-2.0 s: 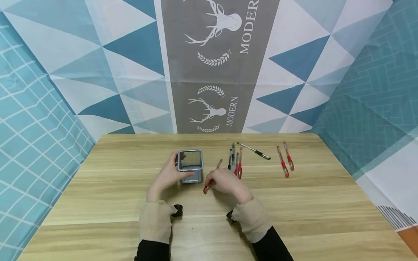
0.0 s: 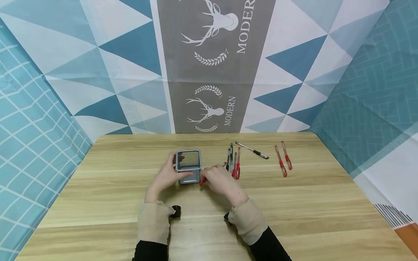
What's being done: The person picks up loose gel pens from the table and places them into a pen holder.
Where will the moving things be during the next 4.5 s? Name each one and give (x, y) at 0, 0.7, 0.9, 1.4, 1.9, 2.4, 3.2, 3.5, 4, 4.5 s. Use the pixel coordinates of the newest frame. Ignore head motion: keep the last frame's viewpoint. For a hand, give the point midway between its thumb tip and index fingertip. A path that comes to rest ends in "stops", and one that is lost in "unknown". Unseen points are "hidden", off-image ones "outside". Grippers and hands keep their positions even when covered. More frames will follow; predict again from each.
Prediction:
red gel pen: (211, 175) (210, 165) (211, 162) (214, 158) (216, 157) (213, 152) (205, 157) (203, 159) (200, 161) (199, 163)
right hand: (199, 184) (203, 165) (203, 160) (207, 155) (212, 148) (214, 146) (204, 151) (201, 153) (195, 156) (194, 158)

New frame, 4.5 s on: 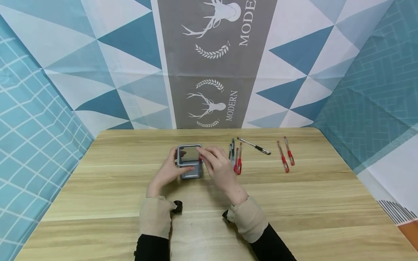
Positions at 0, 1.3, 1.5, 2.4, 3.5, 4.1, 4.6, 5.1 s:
right hand: (195, 153) (195, 154) (196, 153) (196, 155) (199, 154) (207, 157) (214, 166) (219, 170)

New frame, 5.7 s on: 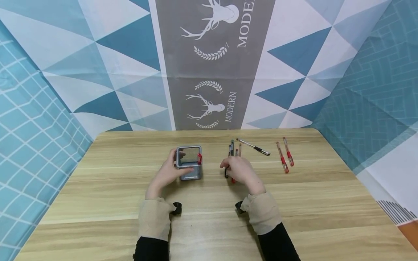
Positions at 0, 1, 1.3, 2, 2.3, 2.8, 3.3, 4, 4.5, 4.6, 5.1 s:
black gel pen: (229, 161) (228, 161) (229, 162) (230, 160) (232, 157) (230, 152) (226, 152) (228, 152) (227, 154) (226, 154) (220, 146)
right hand: (221, 170) (222, 171) (222, 171) (223, 176) (221, 176) (215, 163) (219, 151) (222, 146) (223, 143) stops

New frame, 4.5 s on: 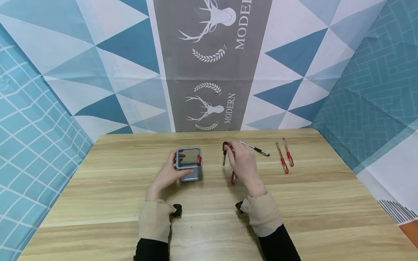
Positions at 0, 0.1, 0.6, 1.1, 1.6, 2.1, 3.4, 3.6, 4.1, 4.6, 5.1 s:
black gel pen: (225, 154) (224, 154) (218, 147) (211, 149) (206, 152) (202, 156) (197, 161) stops
right hand: (222, 144) (222, 143) (222, 141) (215, 144) (208, 148) (201, 151) (192, 162) (192, 163) (200, 157) (210, 154) (222, 155)

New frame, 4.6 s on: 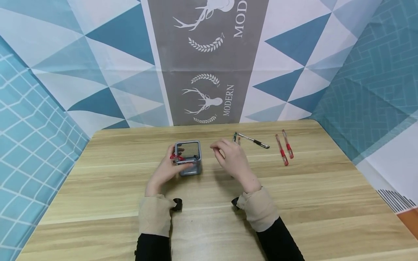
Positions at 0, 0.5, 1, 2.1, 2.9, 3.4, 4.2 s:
right hand: (209, 148) (221, 149) (228, 159) (230, 168) (226, 173) (225, 174) (222, 171)

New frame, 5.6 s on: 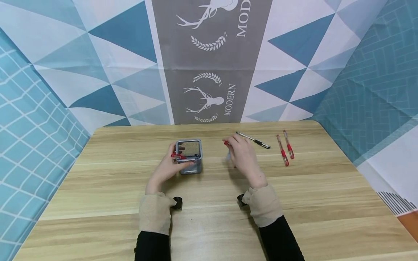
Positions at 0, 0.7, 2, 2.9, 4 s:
red gel pen: (229, 145) (227, 142) (216, 141) (203, 148) (199, 153)
right hand: (222, 142) (221, 135) (218, 135) (201, 144) (193, 153)

